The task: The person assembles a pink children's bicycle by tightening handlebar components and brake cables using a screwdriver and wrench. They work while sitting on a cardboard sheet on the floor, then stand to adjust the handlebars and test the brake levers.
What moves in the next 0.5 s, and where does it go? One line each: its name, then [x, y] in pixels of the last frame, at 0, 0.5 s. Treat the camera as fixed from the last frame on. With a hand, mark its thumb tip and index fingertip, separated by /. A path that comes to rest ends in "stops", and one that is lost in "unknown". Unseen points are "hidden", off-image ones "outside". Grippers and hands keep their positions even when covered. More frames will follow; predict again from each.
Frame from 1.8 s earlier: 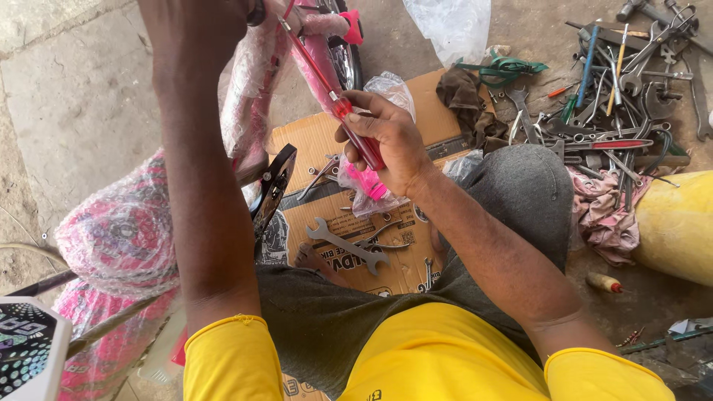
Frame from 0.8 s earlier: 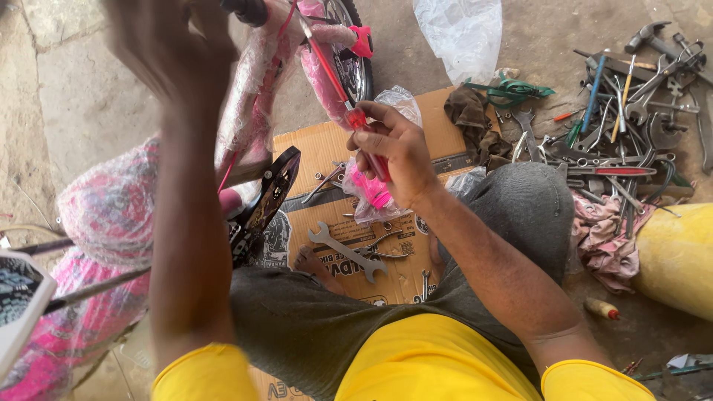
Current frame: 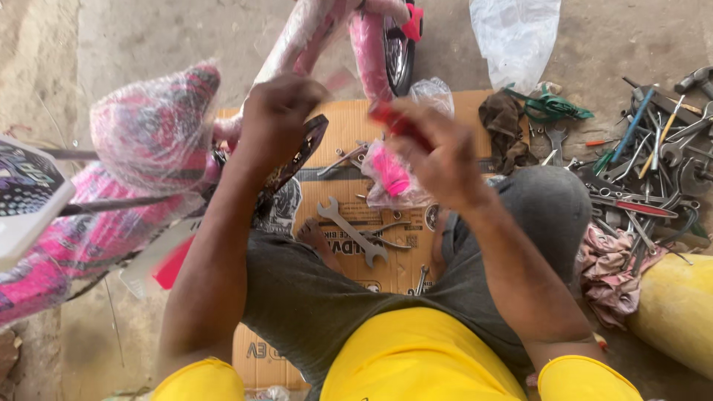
red-handled screwdriver: [388, 115] [412, 104]
left hand: [306, 86]/[307, 105] [342, 105]/[334, 106]
right hand: [384, 142]/[384, 113] [425, 112]/[431, 92]

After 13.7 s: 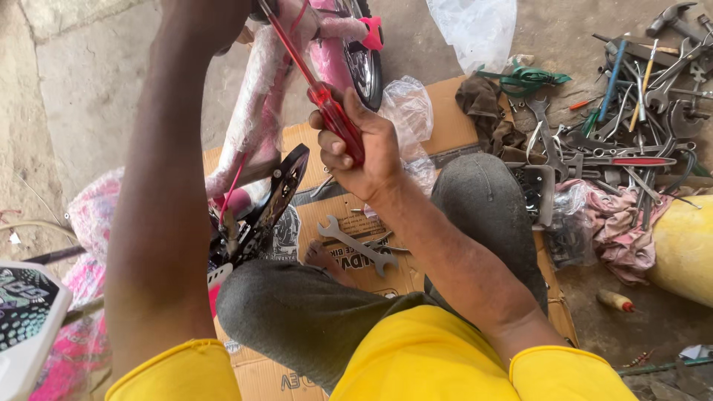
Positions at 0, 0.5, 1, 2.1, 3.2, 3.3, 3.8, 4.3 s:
red-handled screwdriver: [322, 97] [315, 97] [344, 51] hidden hidden hidden [389, 56] [414, 115]
pink children's bicycle: hidden hidden hidden [243, 128] [252, 129] [254, 127] [231, 113] [220, 94]
right hand: [360, 87]/[322, 90] [324, 110]/[313, 88] [322, 39]/[320, 46] [268, 7]/outside outside outside outside [399, 111]/[406, 91]

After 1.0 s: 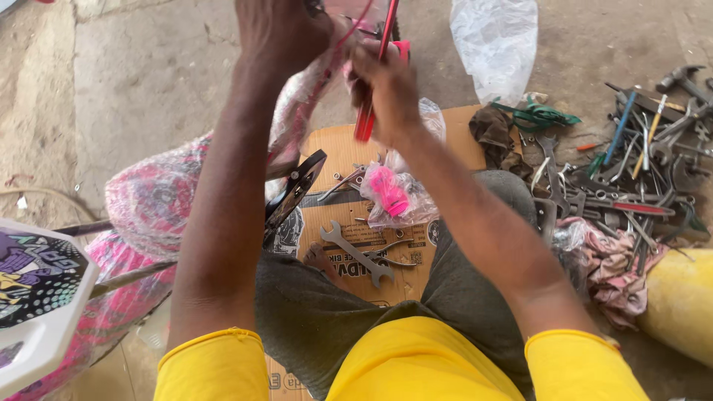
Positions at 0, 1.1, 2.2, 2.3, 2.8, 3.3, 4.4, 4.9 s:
red-handled screwdriver: [377, 72] hidden hidden hidden [417, 81] [434, 139] [337, 106] [338, 98]
pink children's bicycle: hidden [277, 129] [282, 131] [284, 130] [267, 114] [259, 96] [244, 75] [245, 81]
right hand: [358, 58]/[356, 65] [315, 25]/[313, 12] [322, 11]/[324, 9] [334, 16]/[332, 16] [444, 27]/[430, 30] [420, 133]/[429, 115] [331, 137]/[345, 92] [340, 123]/[340, 87]

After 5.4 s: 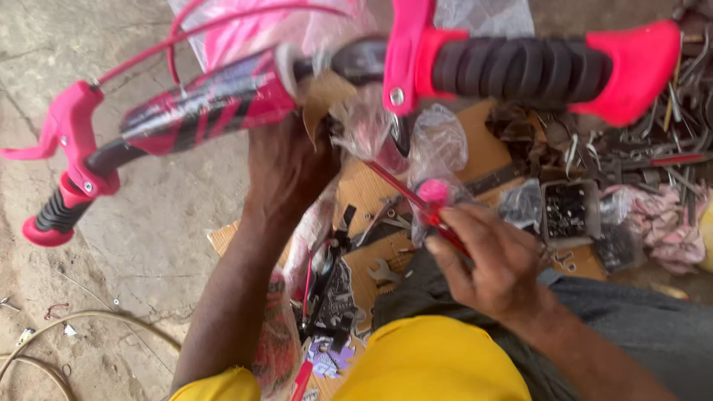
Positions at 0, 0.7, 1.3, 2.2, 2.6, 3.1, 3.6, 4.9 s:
red-handled screwdriver: [430, 212] [442, 196] [442, 201] [429, 215] [437, 208] [438, 206] [436, 211] [434, 215]
pink children's bicycle: [312, 228] [321, 222] [327, 217] [332, 214] [335, 213] [333, 216] [333, 220] [327, 219]
left hand: [328, 114]/[326, 95] [332, 131]/[334, 108] [342, 132]/[330, 105] [351, 131]/[334, 101] [351, 127]/[338, 106] [346, 123]/[336, 108] [344, 124]/[335, 103] [330, 132]/[333, 111]
right hand: [442, 235]/[452, 210] [471, 193]/[454, 179] [446, 226]/[456, 190] [453, 226]/[427, 214] [446, 231]/[443, 190] [442, 225]/[442, 182] [458, 214]/[442, 204] [442, 222]/[447, 194]

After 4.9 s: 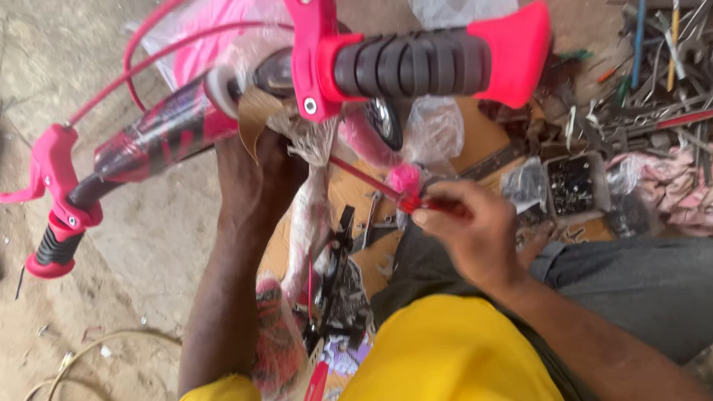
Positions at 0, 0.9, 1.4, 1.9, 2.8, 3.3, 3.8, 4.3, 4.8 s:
red-handled screwdriver: [408, 202] [402, 206] [412, 201] [416, 200] [438, 206] outside outside outside outside
pink children's bicycle: [306, 217] [308, 218] [306, 221] [305, 220] [308, 230] [285, 255] [302, 235] [283, 233] [320, 202]
black ring clamp: hidden hidden hidden hidden [300, 186] [299, 169] [298, 154] [270, 129] [258, 132]
left hand: [299, 131]/[298, 110] [294, 125]/[292, 108] [302, 125]/[290, 93] [308, 128]/[294, 102] [304, 147]/[282, 117] [375, 190]/[349, 180] [319, 140]/[342, 128] [293, 137]/[276, 105] [262, 131]/[258, 81]
right hand: [416, 208]/[419, 179] [423, 229]/[421, 201] [424, 224]/[412, 190] [427, 213]/[421, 191] [455, 229]/[433, 194] [654, 83]/outside [504, 30]/outside [566, 70]/[614, 17] [496, 31]/outside

